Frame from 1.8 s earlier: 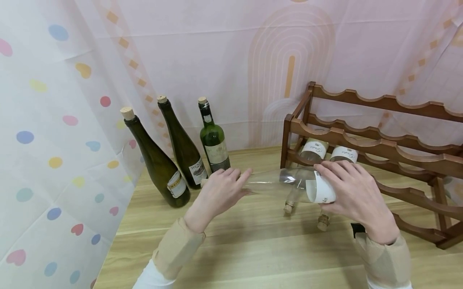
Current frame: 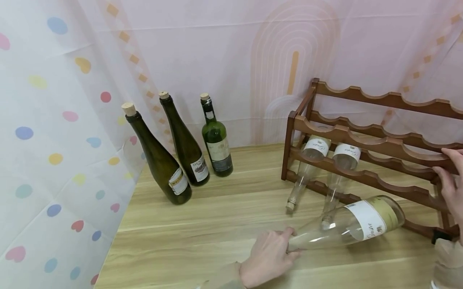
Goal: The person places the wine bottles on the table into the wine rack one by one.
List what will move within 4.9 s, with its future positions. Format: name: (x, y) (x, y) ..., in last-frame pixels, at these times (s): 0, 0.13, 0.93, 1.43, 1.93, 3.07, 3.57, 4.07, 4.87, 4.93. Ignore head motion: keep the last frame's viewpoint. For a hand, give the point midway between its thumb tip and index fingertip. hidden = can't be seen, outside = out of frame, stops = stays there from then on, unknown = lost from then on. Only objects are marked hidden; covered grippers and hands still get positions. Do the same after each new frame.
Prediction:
clear glass wine bottle with white label: (341, 228) (343, 228) (354, 227) (364, 223) (377, 204) hidden hidden (375, 187) stops
left hand: (288, 243) (292, 246) (319, 262) (335, 258) (352, 244) unknown

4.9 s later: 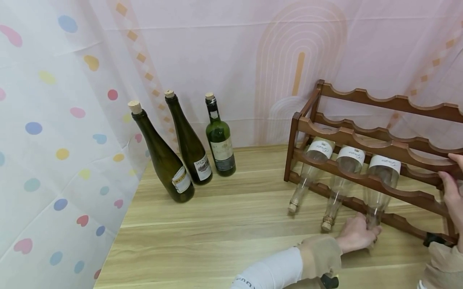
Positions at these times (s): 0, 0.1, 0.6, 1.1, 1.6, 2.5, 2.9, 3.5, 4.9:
clear glass wine bottle with white label: (379, 191) (380, 191) (391, 183) stops
green wine bottle with cream and gray label: (220, 139) (220, 139) (220, 139) (220, 139) (220, 139) (221, 142) (219, 148) (219, 161) (252, 182)
left hand: (363, 228) (363, 228) (355, 224) (300, 162) (205, 109) (205, 114) (202, 124) (192, 143) (210, 168)
right hand: (435, 161) (434, 160) (434, 159) (434, 160) (433, 160) (433, 156) (413, 151) (328, 161) (275, 188)

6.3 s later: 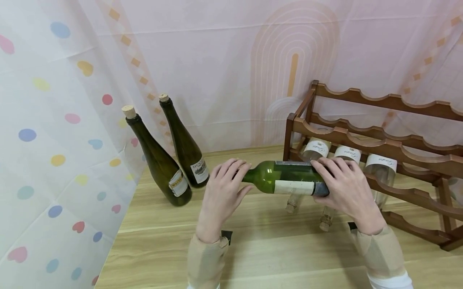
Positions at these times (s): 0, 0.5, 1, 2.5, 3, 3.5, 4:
green wine bottle with cream and gray label: (275, 177) (276, 184) (278, 186) (327, 207) (353, 225) (373, 233) (389, 241)
left hand: (241, 176) (241, 183) (241, 187) (270, 211) (296, 230) (314, 247) (342, 266)
right hand: (302, 179) (303, 183) (303, 184) (427, 156) stops

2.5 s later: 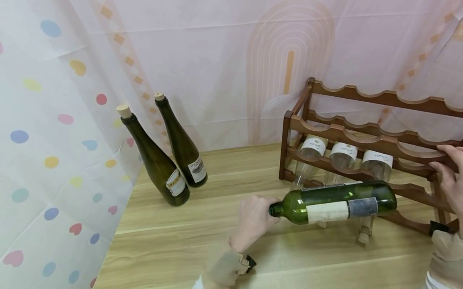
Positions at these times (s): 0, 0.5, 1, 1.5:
green wine bottle with cream and gray label: (324, 204) (350, 222) (370, 229) (385, 236)
left hand: (268, 209) (294, 227) (312, 244) (340, 262)

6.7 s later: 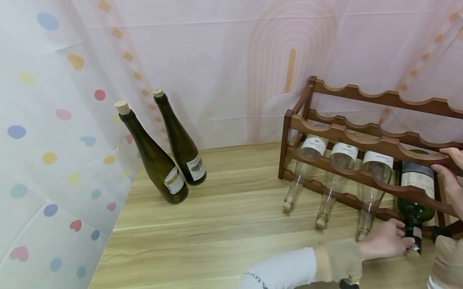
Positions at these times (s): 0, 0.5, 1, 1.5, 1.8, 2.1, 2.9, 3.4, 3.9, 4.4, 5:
tall olive wine bottle with white and gold label: (156, 159) (156, 159) (156, 159) (156, 158) (156, 158) (158, 162) (192, 168) (210, 173) (226, 174) (235, 175) (249, 172)
left hand: (397, 231) (343, 182) (200, 136) (133, 137) (136, 137) (138, 138) (175, 150) (185, 154) (192, 157) (198, 156) (216, 172)
right hand: (424, 155) (425, 155) (425, 154) (425, 154) (426, 154) (424, 151) (319, 150) (270, 169) (250, 186) (253, 184) (271, 178)

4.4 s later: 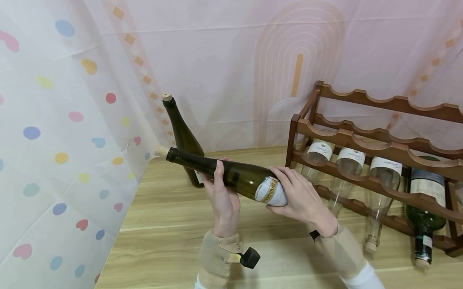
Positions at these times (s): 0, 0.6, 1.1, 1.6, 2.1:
tall olive wine bottle with white and gold label: (240, 178) (255, 175) (260, 182) (265, 184) (268, 180)
left hand: (205, 158) (222, 175) (216, 176) (217, 184) (219, 182)
right hand: (258, 187) (276, 182) (283, 184) (285, 186) (297, 176)

